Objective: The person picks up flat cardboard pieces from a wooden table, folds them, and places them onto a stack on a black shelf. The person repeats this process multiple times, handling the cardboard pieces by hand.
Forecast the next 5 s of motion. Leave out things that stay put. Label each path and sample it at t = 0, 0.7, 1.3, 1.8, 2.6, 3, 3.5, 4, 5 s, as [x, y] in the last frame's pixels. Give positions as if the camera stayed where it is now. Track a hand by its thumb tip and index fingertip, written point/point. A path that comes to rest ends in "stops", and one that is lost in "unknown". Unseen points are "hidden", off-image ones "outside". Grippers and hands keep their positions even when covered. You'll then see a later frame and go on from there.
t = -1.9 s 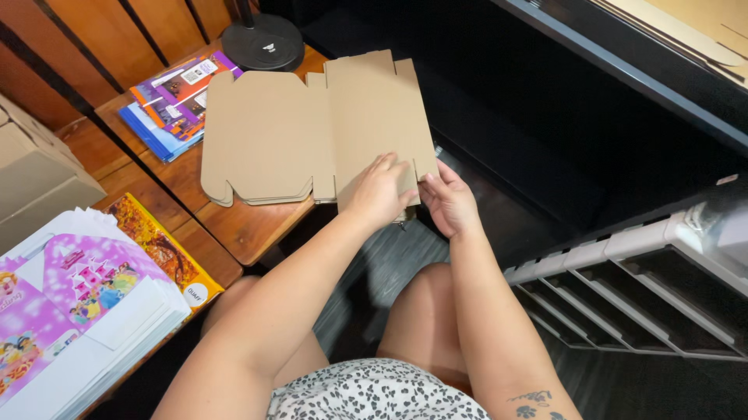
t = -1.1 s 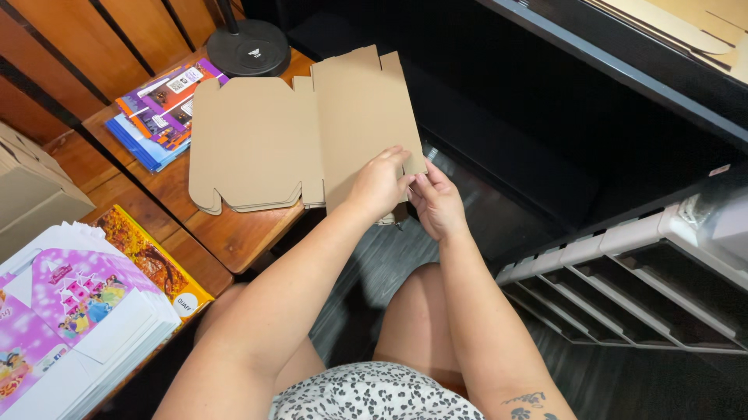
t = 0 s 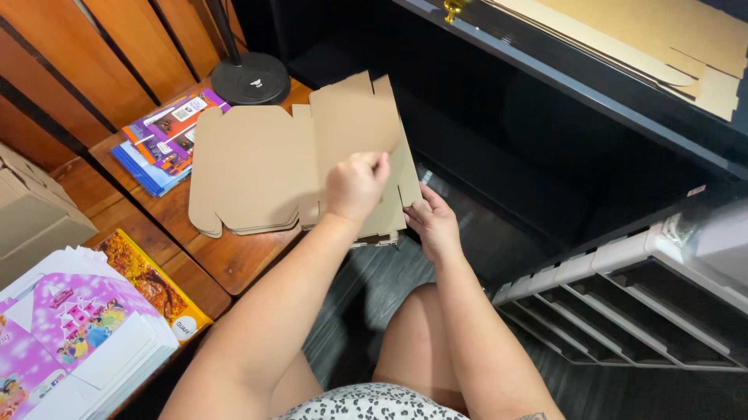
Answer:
flat brown die-cut cardboard sheet: [321, 161] [270, 157] [266, 166] [267, 174] [335, 156] [336, 174] [307, 182] [299, 179] outside
left hand: [383, 158]/[382, 167] [213, 197]/[214, 192] [223, 212]/[208, 201] [213, 211]/[199, 202] [209, 202]/[244, 209] [275, 207]/[271, 206] [243, 211]/[237, 212] [219, 212]/[210, 214] outside
right hand: [413, 201]/[418, 183] [413, 205]/[418, 197] [414, 197]/[416, 189] [320, 173]/[309, 189] [324, 191]/[335, 183] [326, 199]/[334, 197] [380, 197]/[389, 197] [381, 203]/[395, 190] outside

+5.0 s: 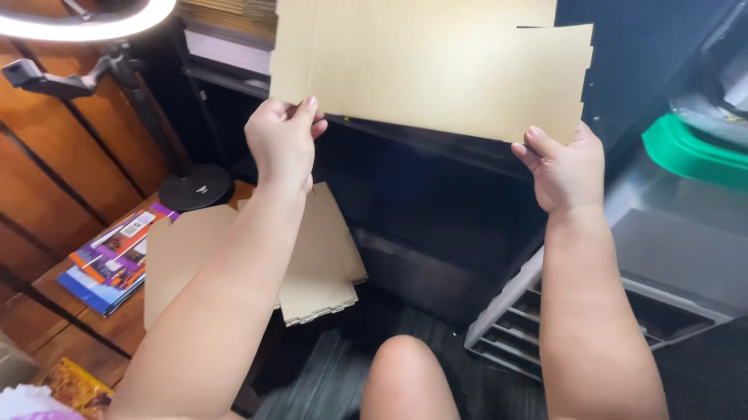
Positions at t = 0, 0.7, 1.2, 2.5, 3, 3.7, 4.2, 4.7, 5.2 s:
flat brown die-cut cardboard sheet: [432, 58] [471, 73] [461, 92] [459, 96] [355, 121] stops
flat brown die-cut cardboard sheet: [286, 251] [286, 251] [286, 251] [286, 251] [286, 251] [286, 251] [286, 251] [231, 268] [230, 268]
left hand: [308, 100]/[306, 103] [359, 79]/[353, 77] [359, 91]/[354, 90] [358, 90]/[333, 83] [382, 143]/[380, 133] [207, 307]/[195, 303] [180, 328]/[130, 327] [183, 327]/[143, 324] [180, 328]/[143, 324]
right hand: [529, 125]/[548, 112] [535, 119]/[595, 86] [534, 128]/[539, 120] [526, 134]/[543, 120] [540, 116]/[550, 105] [376, 235]/[376, 229] [357, 271]/[373, 254] [357, 277]/[369, 263] [358, 276]/[367, 264]

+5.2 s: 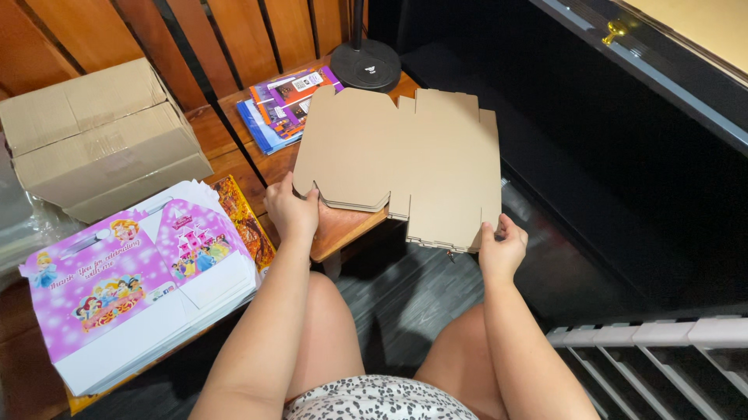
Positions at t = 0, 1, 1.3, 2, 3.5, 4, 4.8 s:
flat brown die-cut cardboard sheet: [401, 161] [410, 161] [411, 158] [410, 160] [420, 160] [429, 155] [438, 168]
left hand: [315, 192]/[289, 174] [306, 167]/[292, 162] [295, 150]/[298, 150] [305, 143]/[301, 137] [336, 174]/[330, 166] [345, 154]/[339, 144] [339, 189]/[331, 174]
right hand: [488, 224]/[503, 216] [487, 225]/[502, 217] [488, 224]/[503, 216] [487, 224]/[502, 216] [512, 213]/[524, 208] [519, 214]/[530, 215] [527, 205]/[545, 199]

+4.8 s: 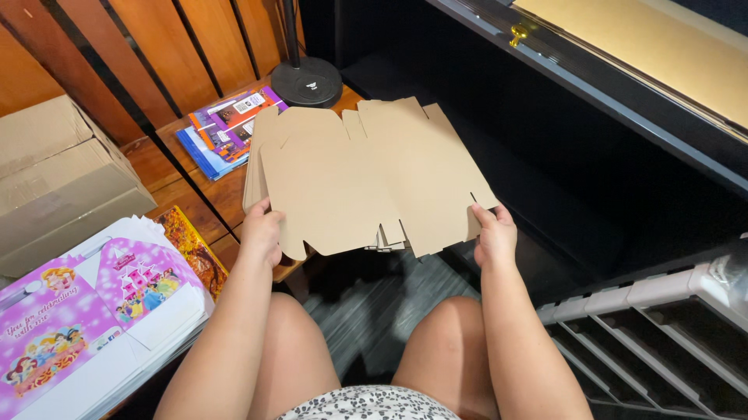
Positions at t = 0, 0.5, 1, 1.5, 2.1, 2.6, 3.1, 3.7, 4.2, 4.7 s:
flat brown die-cut cardboard sheet: [374, 177] [363, 177] [342, 187] [344, 183] [340, 175] [349, 175] [333, 162] [613, 34] outside [695, 21]
left hand: [291, 208]/[281, 193] [277, 196]/[276, 196] [299, 194]/[282, 197] [326, 194]/[310, 197] [342, 195]/[322, 203] [291, 184]/[278, 190] [230, 194]/[226, 194] [475, 83]/[470, 66] [606, 33]/outside [602, 23]/outside
right hand: [473, 201]/[489, 194] [401, 208]/[411, 183] [331, 264]/[320, 244] [331, 261]/[336, 260] [389, 226]/[401, 216] [385, 222]/[393, 215] [417, 209]/[420, 193] [747, 121]/outside outside outside

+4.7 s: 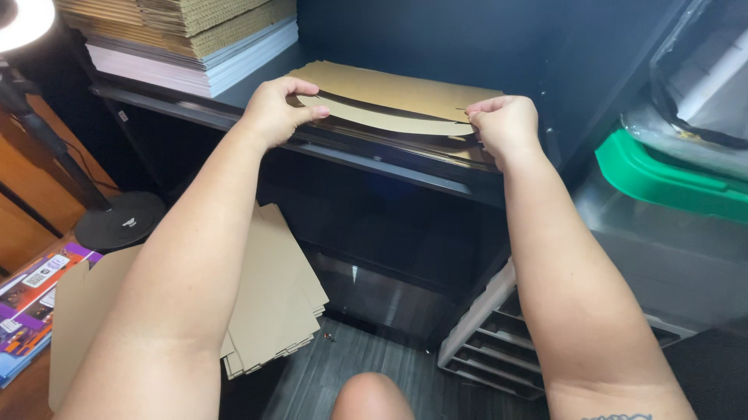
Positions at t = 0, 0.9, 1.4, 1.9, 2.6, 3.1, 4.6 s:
left hand: [330, 116]/[317, 94] [315, 128]/[304, 110] stops
right hand: [473, 120]/[470, 114] [449, 166]/[472, 132] [450, 166]/[476, 131] [455, 164]/[477, 129] [458, 169]/[477, 132] [454, 171]/[474, 135] [432, 160]/[460, 157]

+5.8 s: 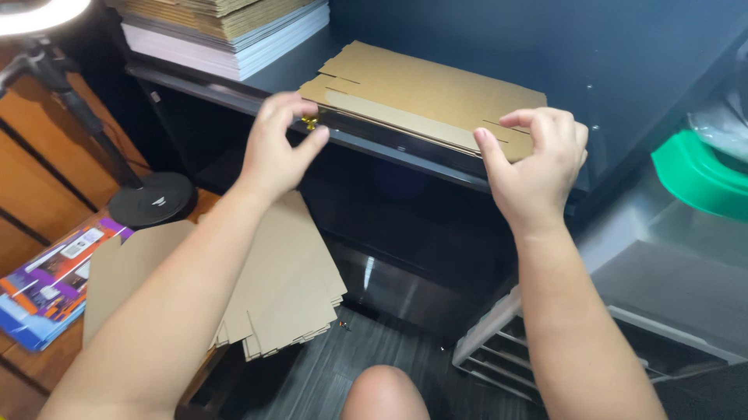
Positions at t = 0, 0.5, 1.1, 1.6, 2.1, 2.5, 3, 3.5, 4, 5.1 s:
flat brown die-cut cardboard sheet: [251, 278] [251, 278] [251, 278] [171, 299] [160, 301] [121, 314] [96, 319] [125, 325] [106, 336] [144, 329]
left hand: [325, 135]/[315, 113] [187, 321]/[173, 308] [169, 365]/[148, 349] [171, 376]/[149, 351] [170, 379]/[147, 352] [166, 359]/[148, 350] [28, 377]/[80, 351] [163, 362]/[140, 352] [144, 363]/[129, 354] [115, 360]/[112, 366]
right hand: [476, 136]/[501, 129] [335, 243]/[341, 247] [346, 292]/[349, 282] [340, 290]/[347, 281] [334, 270]/[341, 267] [299, 239]/[275, 236] [228, 282]/[241, 268] [239, 291]/[242, 289] [236, 303]/[237, 292] [287, 291]/[294, 293]

